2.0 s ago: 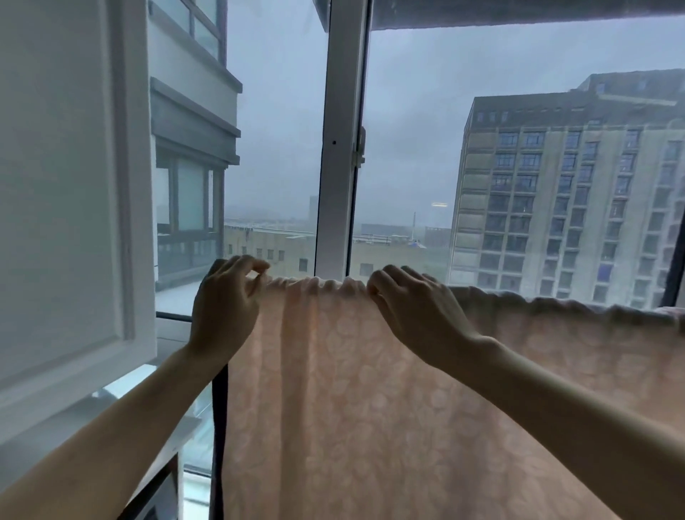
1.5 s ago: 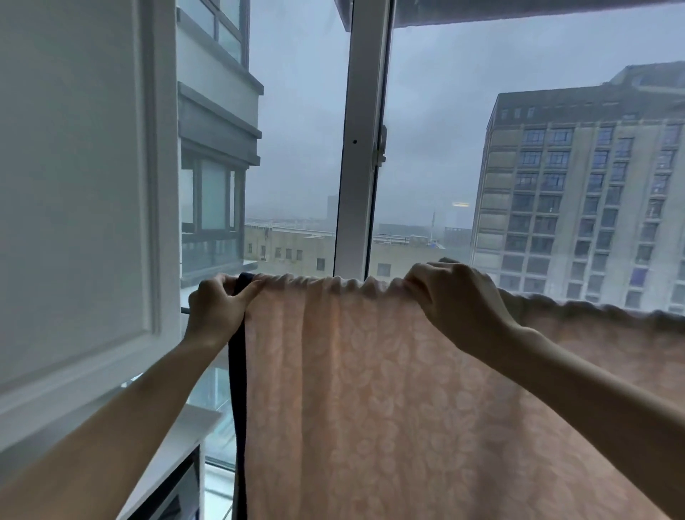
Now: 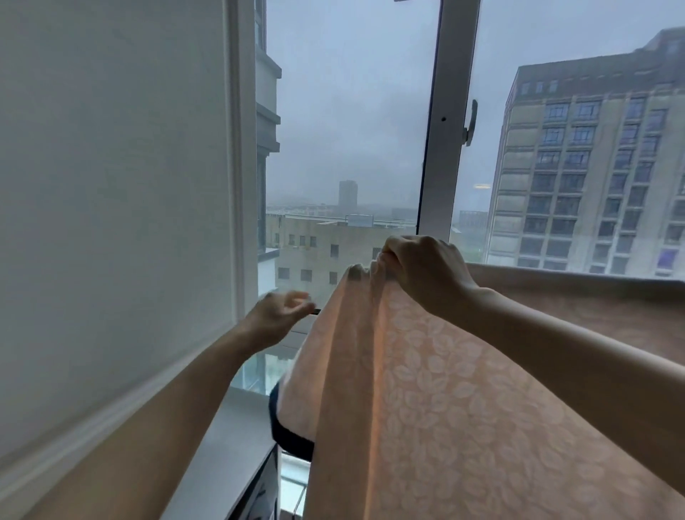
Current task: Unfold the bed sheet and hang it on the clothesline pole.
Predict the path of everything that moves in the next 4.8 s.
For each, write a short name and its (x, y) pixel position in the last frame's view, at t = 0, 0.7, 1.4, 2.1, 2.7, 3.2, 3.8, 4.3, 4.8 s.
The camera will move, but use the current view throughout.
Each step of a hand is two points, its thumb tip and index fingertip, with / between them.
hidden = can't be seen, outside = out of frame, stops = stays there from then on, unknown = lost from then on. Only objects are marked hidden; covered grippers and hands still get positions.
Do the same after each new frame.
pink leaf-patterned bed sheet: (471, 402) (435, 405) (486, 419) (501, 432) (543, 436) (590, 428) (672, 445) (684, 445) outside
left hand: (316, 303)/(308, 297) (254, 286)/(260, 293) (323, 361)/(315, 366) (340, 288)/(339, 279) (409, 275)/(416, 266) (475, 277)/(474, 268) (557, 294)/(547, 273) (556, 296)/(552, 271) (617, 298)/(625, 270)
right hand: (383, 252)/(390, 259) (378, 250)/(385, 260) (438, 272)/(438, 272) (438, 278)/(443, 277) (554, 274)/(547, 268) (584, 265)/(588, 270) outside outside outside

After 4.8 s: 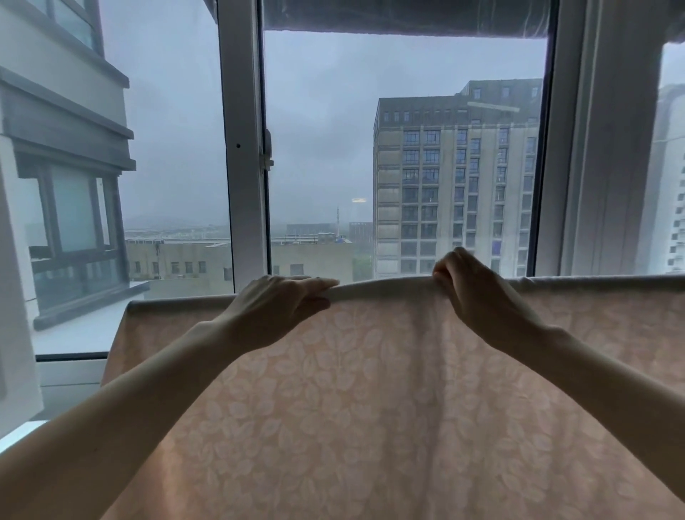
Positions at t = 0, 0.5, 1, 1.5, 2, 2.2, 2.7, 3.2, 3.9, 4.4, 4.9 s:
pink leaf-patterned bed sheet: (385, 402) (410, 399) (424, 393) (466, 392) (487, 392) (507, 393) (507, 397) (510, 386) (545, 374) (578, 381) (600, 387)
left hand: (330, 300)/(340, 276) (368, 301)/(382, 268) (382, 297)/(414, 273) (425, 295)/(449, 273) (476, 299)/(497, 273) (486, 294)/(512, 272) (473, 293)/(497, 272) (501, 289)/(520, 266) (523, 286)/(531, 273) (569, 290)/(572, 268) (604, 297)/(596, 271)
right hand: (435, 272)/(440, 278) (472, 288)/(471, 284) (489, 276)/(496, 283) (525, 278)/(521, 277) (548, 276)/(546, 278) (558, 282)/(548, 277) (561, 282)/(563, 280) (580, 267)/(577, 272) (619, 270)/(616, 272) (625, 269)/(621, 272) (679, 281)/(675, 278)

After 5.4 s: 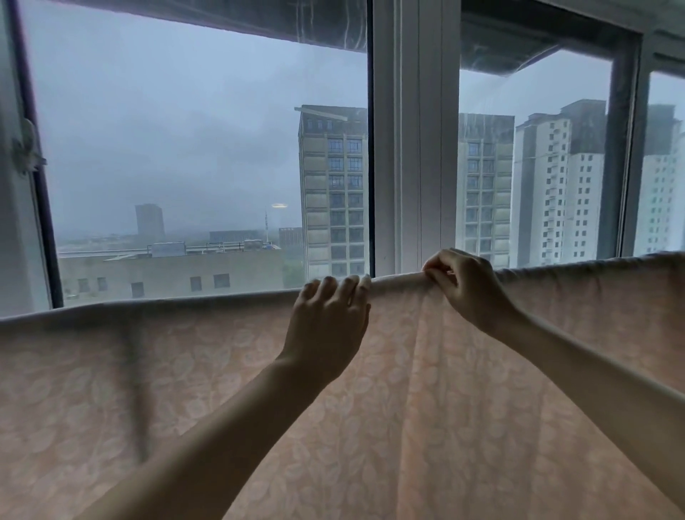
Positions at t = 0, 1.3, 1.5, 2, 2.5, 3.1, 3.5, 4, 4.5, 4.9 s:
pink leaf-patterned bed sheet: (353, 399) (404, 396) (429, 390) (439, 383) (450, 379) (484, 381) (500, 381) (503, 382) (501, 381) (522, 375)
left hand: (360, 300)/(360, 276) (395, 292)/(404, 270) (418, 288)/(426, 268) (437, 275)/(425, 273) (455, 279)/(460, 266) (468, 277)/(467, 268) (479, 277)/(468, 268) (477, 278)/(467, 268) (480, 275)/(465, 268) (511, 279)/(522, 262)
right hand: (430, 271)/(427, 272) (475, 264)/(473, 264) (493, 268)/(486, 266) (498, 256)/(496, 257) (513, 258)/(508, 259) (540, 272)/(534, 268) (561, 243)/(558, 246) (534, 273)/(530, 267) (544, 253)/(537, 256) (553, 257)/(544, 258)

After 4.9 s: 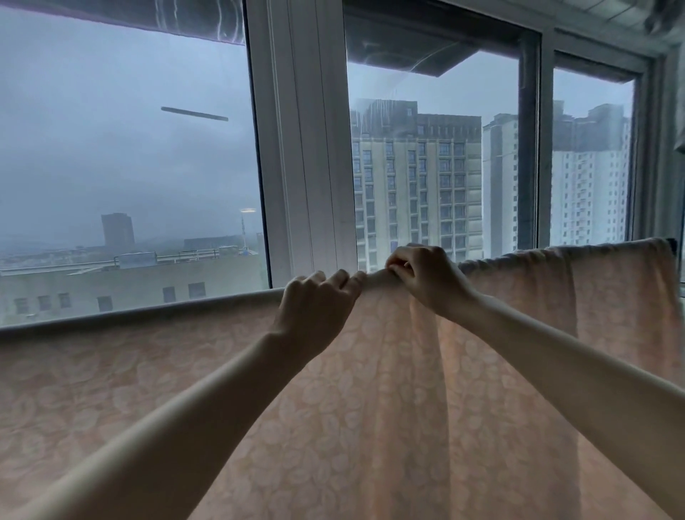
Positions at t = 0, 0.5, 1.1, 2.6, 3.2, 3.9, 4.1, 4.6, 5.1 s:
pink leaf-patterned bed sheet: (353, 397) (374, 394) (380, 381) (426, 364) (444, 360) (449, 361) (451, 357) (473, 355) (474, 354)
left hand: (348, 290)/(358, 271) (352, 281)/(345, 277) (351, 282)/(348, 273) (428, 272)/(421, 264) (431, 273)/(424, 262) (439, 269)/(424, 265) (457, 272)/(457, 256) (470, 266)/(467, 254) (471, 265)/(465, 254)
right hand: (393, 264)/(388, 265) (415, 279)/(410, 269) (452, 256)/(444, 257) (477, 261)/(470, 259) (484, 252)/(479, 248) (493, 251)/(489, 249) (496, 249)/(490, 250) (522, 261)/(514, 254) (510, 251)/(503, 249)

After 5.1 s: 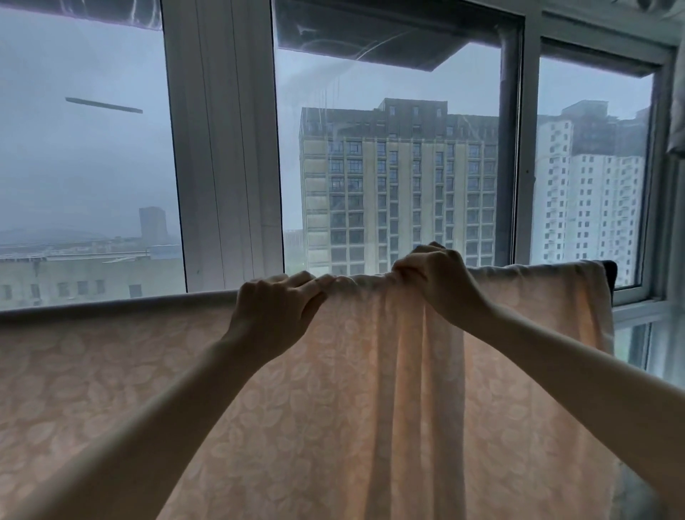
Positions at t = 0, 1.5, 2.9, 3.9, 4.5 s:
pink leaf-patterned bed sheet: (326, 397) (347, 387) (409, 374) (413, 371) (415, 372)
left hand: (328, 288)/(334, 272) (361, 293)/(369, 271) (420, 280)/(425, 268) stops
right hand: (401, 271)/(395, 267) (431, 262)/(429, 270) (473, 272)/(467, 267) (466, 268)/(462, 264) (475, 267)/(468, 258)

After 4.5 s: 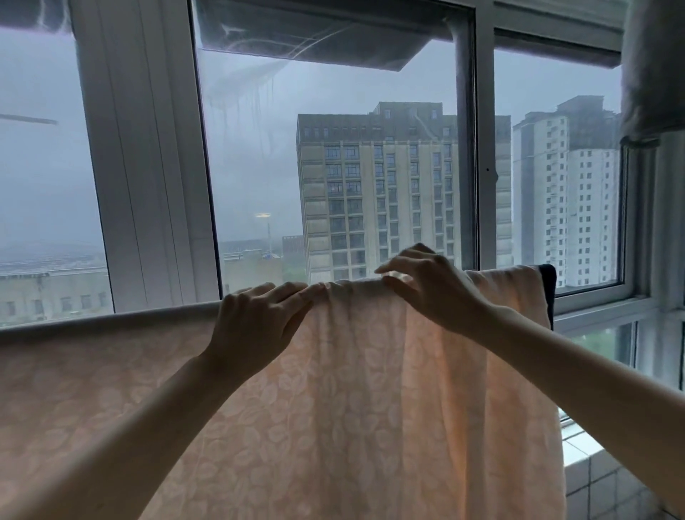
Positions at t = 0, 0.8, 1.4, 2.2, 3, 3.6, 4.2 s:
pink leaf-patterned bed sheet: (305, 405) (305, 407) (333, 406) (344, 400) (366, 390) (403, 386) (438, 387)
left hand: (315, 298)/(324, 282) (316, 299)/(326, 284) (362, 306)/(368, 276) (376, 305)/(374, 275) (416, 295)/(421, 273) (450, 279)/(443, 273) (455, 280)/(448, 276)
right hand: (384, 280)/(379, 269) (381, 264)/(384, 271) (425, 280)/(420, 273) (450, 273)/(443, 266) (461, 264)/(457, 262) (514, 276)/(502, 269) (536, 259)/(523, 250)

